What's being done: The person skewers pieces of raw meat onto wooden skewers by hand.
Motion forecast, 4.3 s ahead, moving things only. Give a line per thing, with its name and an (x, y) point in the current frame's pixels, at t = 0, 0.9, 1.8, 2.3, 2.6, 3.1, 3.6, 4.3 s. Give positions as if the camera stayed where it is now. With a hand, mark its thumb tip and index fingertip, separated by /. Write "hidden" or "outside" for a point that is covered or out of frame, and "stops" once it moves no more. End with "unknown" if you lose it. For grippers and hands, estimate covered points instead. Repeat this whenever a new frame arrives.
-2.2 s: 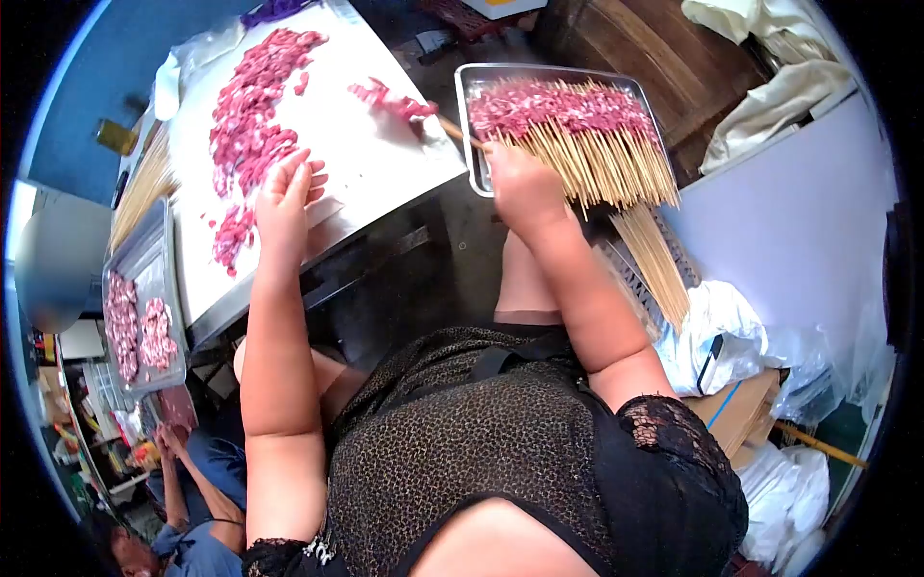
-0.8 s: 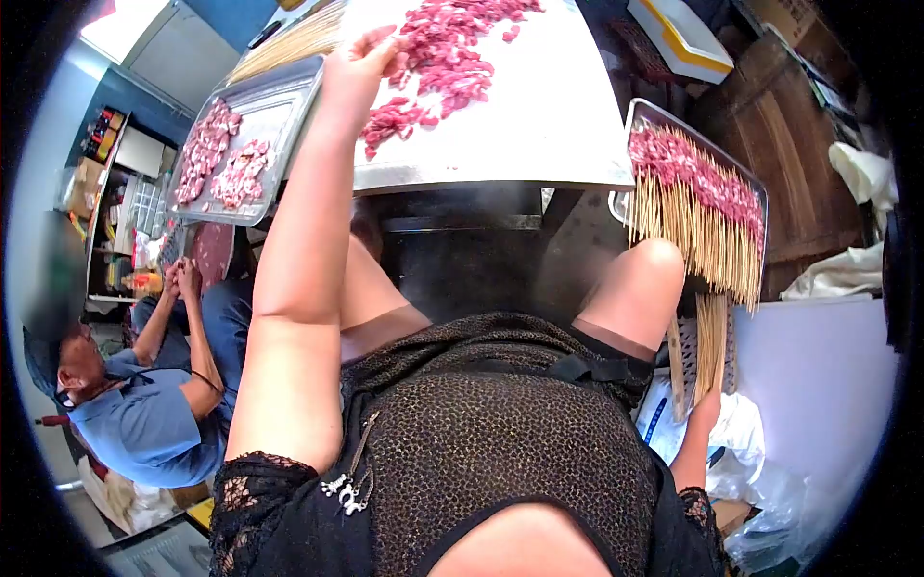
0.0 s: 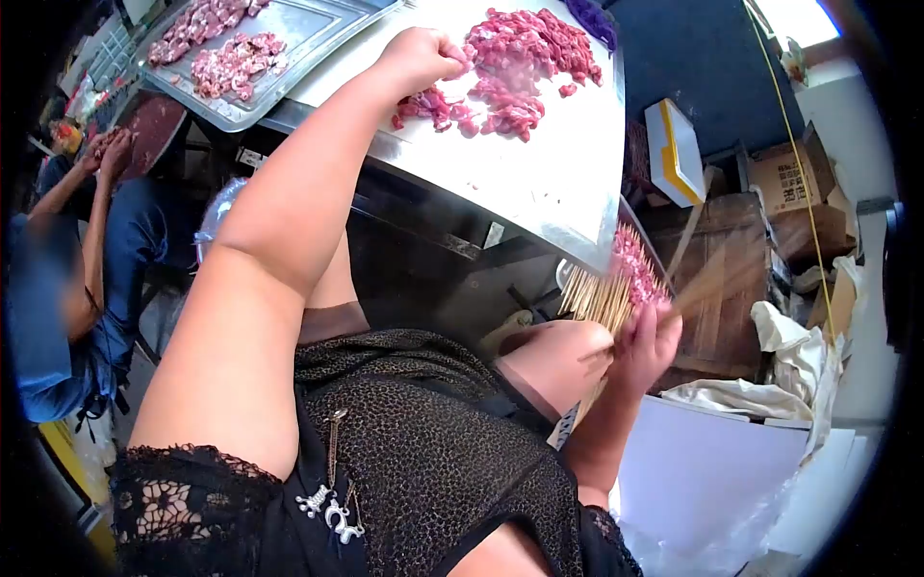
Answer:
bundle of bare wooden skewers: (693, 291) (576, 158) (577, 164) (581, 160) (576, 159) (565, 161) (571, 166) (586, 160)
piece of raw meat: hidden (502, 74) (508, 93) (516, 93) (511, 96) (508, 105) (518, 115) (529, 126)
left hand: (457, 66)/(459, 62) (503, 70)/(504, 60) (509, 92)/(511, 76) (513, 85)/(520, 82) (507, 85)/(518, 90) (507, 90)/(524, 101) (520, 102)/(534, 116) (531, 116)/(547, 127)
right hand: (652, 307)/(656, 307) (540, 222)/(534, 207) (546, 229)/(539, 217) (540, 221)/(530, 208) (540, 222)/(533, 210) (525, 224)/(515, 212) (523, 221)/(514, 209) (529, 216)/(524, 203)

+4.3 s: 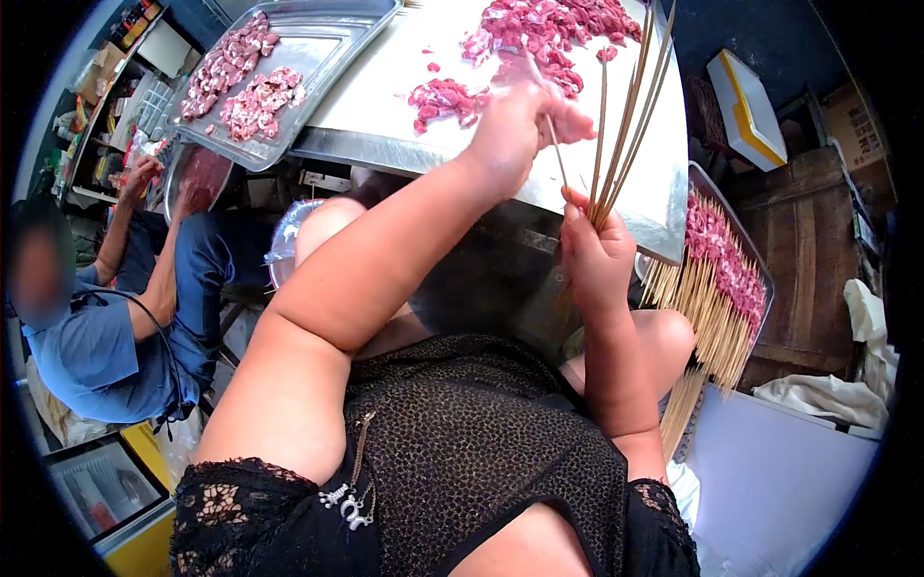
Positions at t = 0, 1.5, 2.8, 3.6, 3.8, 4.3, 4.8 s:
bundle of bare wooden skewers: (627, 130) (606, 129) (617, 131) (615, 131) (617, 134) (608, 130) (610, 128)
piece of raw meat: (543, 104) (563, 179) (578, 178) (571, 181) (575, 182) (563, 177) (566, 175)
left hand: (542, 92)/(563, 100) (503, 53)/(525, 57) (518, 57)/(533, 63) (509, 51)/(521, 49) (516, 56)/(529, 55) (513, 60)/(528, 60) (503, 50)/(520, 51)
right hand: (570, 208)/(564, 192) (578, 214)/(567, 201) (594, 213)/(585, 197) (587, 215)/(577, 201) (591, 216)/(581, 202) (575, 210)/(569, 195) (583, 210)/(574, 195)

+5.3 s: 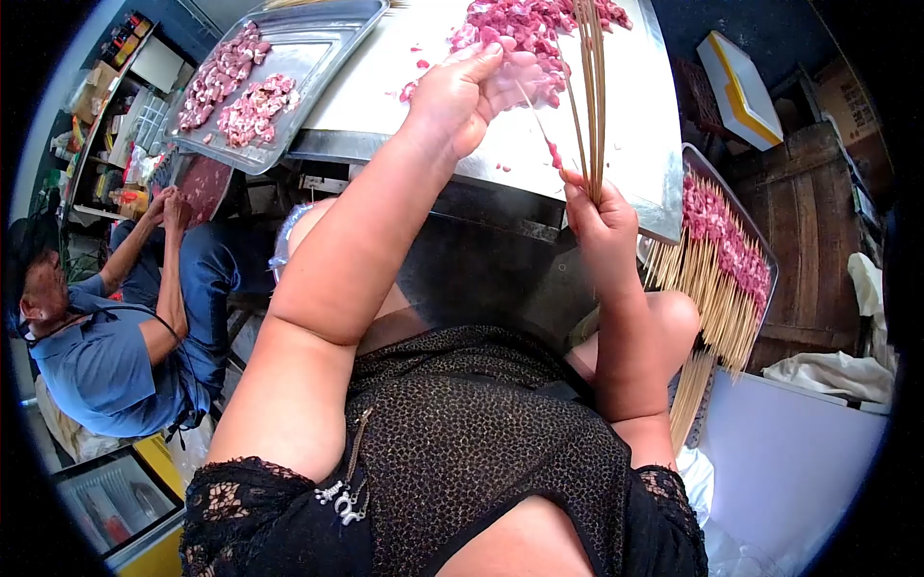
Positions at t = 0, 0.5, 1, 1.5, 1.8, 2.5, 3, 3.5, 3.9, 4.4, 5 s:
bundle of bare wooden skewers: (593, 108) (613, 109) (658, 109) (650, 116) (610, 108) (598, 109) (589, 103) (591, 103) (605, 97) (591, 108) (619, 117)
single wooden skewer: (536, 118) (547, 117) (587, 93) (580, 107) (542, 116) (531, 111) (529, 115) (529, 114) (540, 105) (534, 128) (553, 124)
piece of raw meat: (554, 156) (557, 148) (597, 136) (588, 146) (560, 156) (555, 159) (556, 161) (548, 154) (552, 143) (537, 132) (556, 132)
piece of raw meat: (500, 46) (530, 68) (585, 90) (578, 104) (543, 118) (532, 114) (530, 118) (530, 117) (543, 111) hidden hidden
piece of raw meat: hidden hidden (484, 39) (502, 60) (499, 48) (483, 35) (489, 44) (503, 52) (526, 65) (519, 86) (574, 93)
left hand: (494, 48)/(512, 46) (525, 66)/(543, 69) (494, 45)/(491, 48) (493, 73)/(498, 73) (484, 47)/(507, 49) (479, 37)/(492, 36) (483, 42)/(490, 38) (489, 46)/(495, 35) (518, 60)/(520, 42) (494, 57)/(524, 64) (470, 22)/(530, 51)
right hand: (572, 189)/(564, 176) (573, 185)/(560, 174) (608, 175)/(597, 162) (605, 184)/(593, 171) (583, 193)/(571, 180) (578, 196)/(567, 183) (580, 195)/(568, 182) (565, 190)/(555, 177) (564, 179)/(552, 169) (559, 198)/(551, 186) (561, 198)/(550, 186)

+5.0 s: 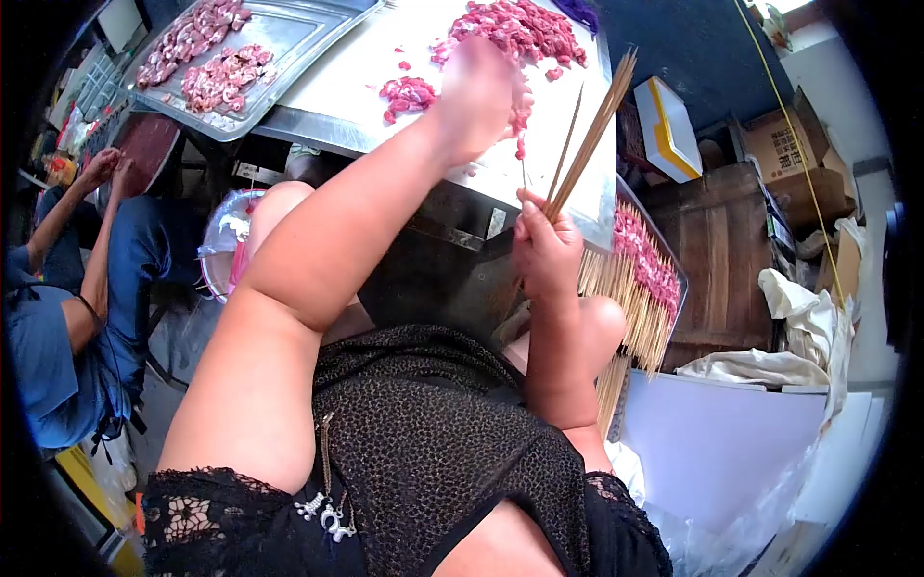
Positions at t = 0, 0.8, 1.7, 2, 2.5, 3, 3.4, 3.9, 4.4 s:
bundle of bare wooden skewers: (588, 144) (679, 227) (584, 152) (572, 156) (556, 148) (550, 148) (547, 148) (552, 146) (557, 140)
single wooden skewer: (520, 141) (593, 177) stops
single wooden skewer: hidden hidden (551, 147) (523, 140) (505, 142) stops
piece of raw meat: (520, 149) (592, 180) stops
piece of raw meat: (536, 117) (591, 139) stops
piece of raw meat: hidden hidden (463, 124) (472, 85) (476, 57) (479, 61) (484, 63) (486, 71) (489, 69)
left hand: (494, 42)/(519, 76) (490, 94)/(482, 89) (455, 119)/(460, 112) (471, 83)/(468, 96) (469, 53)/(482, 60) (475, 60)/(480, 68) (488, 60)/(495, 64) (479, 67)/(492, 72) (498, 76)/(505, 79)
right hand: (529, 203)/(519, 193) (639, 262)/(627, 254) (561, 205)/(550, 195) (537, 214)/(536, 206) (529, 213)/(522, 198) (525, 211)/(519, 195) stops

